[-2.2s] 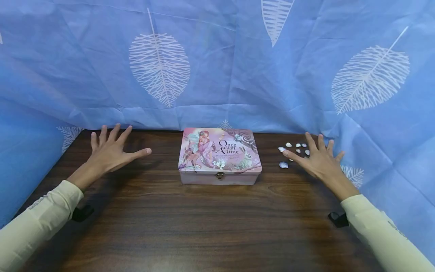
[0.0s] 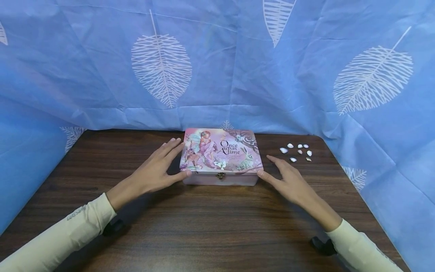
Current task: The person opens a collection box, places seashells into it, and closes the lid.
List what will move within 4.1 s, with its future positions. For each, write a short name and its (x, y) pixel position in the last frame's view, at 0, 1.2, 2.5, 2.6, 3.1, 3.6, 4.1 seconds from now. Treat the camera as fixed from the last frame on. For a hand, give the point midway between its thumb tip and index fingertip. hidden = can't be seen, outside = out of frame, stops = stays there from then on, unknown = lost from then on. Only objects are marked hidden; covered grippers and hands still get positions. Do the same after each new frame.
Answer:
left hand: (191, 158) (206, 164) (206, 165) unknown
right hand: (269, 163) (259, 184) (229, 183) (229, 184) (237, 185) (258, 177) (267, 164)

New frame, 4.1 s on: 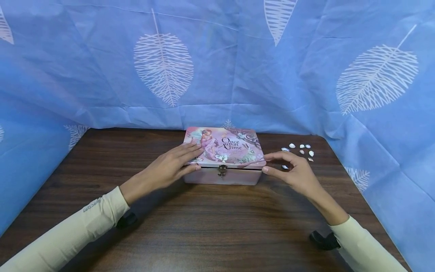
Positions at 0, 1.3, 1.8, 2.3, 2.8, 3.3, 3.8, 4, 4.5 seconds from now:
left hand: (206, 159) (204, 138) (197, 127) (191, 113) (190, 103) (190, 101) (190, 110) (190, 111) (190, 114)
right hand: (268, 163) (271, 140) (273, 130) (278, 117) (276, 108) (274, 108) (270, 117) (270, 117) (267, 119)

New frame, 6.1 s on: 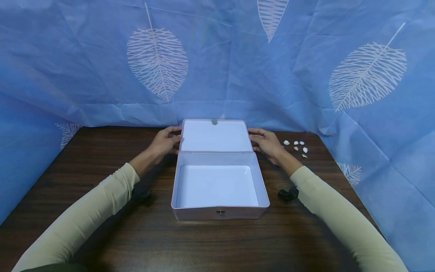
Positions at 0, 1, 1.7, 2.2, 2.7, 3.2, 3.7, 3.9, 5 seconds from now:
left hand: (187, 131) (188, 132) (185, 131) (183, 133) (184, 138) (180, 141) (182, 151) (182, 155) (185, 168)
right hand: (253, 132) (254, 134) (257, 135) (268, 137) (277, 140) (286, 146) (298, 148) (302, 149) (312, 154)

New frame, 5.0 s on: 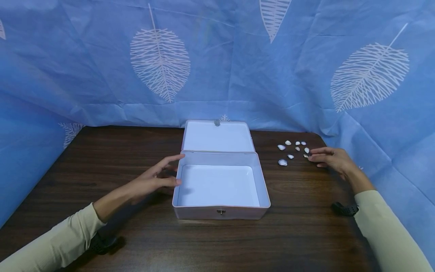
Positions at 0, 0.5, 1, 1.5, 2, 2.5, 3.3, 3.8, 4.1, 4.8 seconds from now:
small cream seashell: (306, 156) (305, 156) (305, 156) (305, 157) (304, 155) (300, 154) (287, 153) (280, 154) (274, 154) (258, 148)
right hand: (314, 154) (312, 156) (311, 156) (310, 157) (311, 154) (306, 152) (294, 151) (287, 153) (281, 152) (264, 147)

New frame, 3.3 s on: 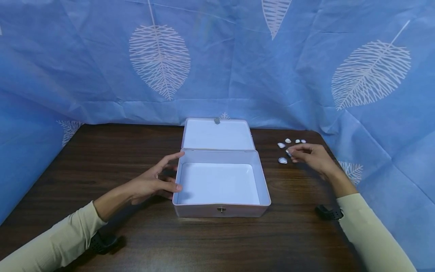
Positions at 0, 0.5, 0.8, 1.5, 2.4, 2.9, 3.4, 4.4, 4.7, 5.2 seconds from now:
small cream seashell: (287, 151) (280, 152) (274, 152) (258, 146) (230, 152) (209, 166) stops
right hand: (294, 150) (287, 151) (281, 150) (264, 145) (236, 151) (232, 153) (241, 151) (268, 147) (279, 148) (290, 152)

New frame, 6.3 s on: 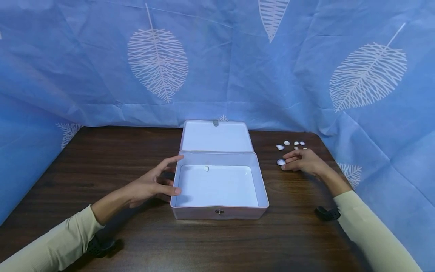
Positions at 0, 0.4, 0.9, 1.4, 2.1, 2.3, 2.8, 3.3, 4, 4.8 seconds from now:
larger white seashell: (281, 162) (281, 161) (279, 159) (275, 156) (264, 149) (259, 148) (247, 149) (234, 155) (227, 179) (227, 179)
right hand: (287, 162) (286, 162) (284, 160) (281, 157) (268, 150) (264, 150) (252, 151) (238, 157) (230, 161) (250, 156)

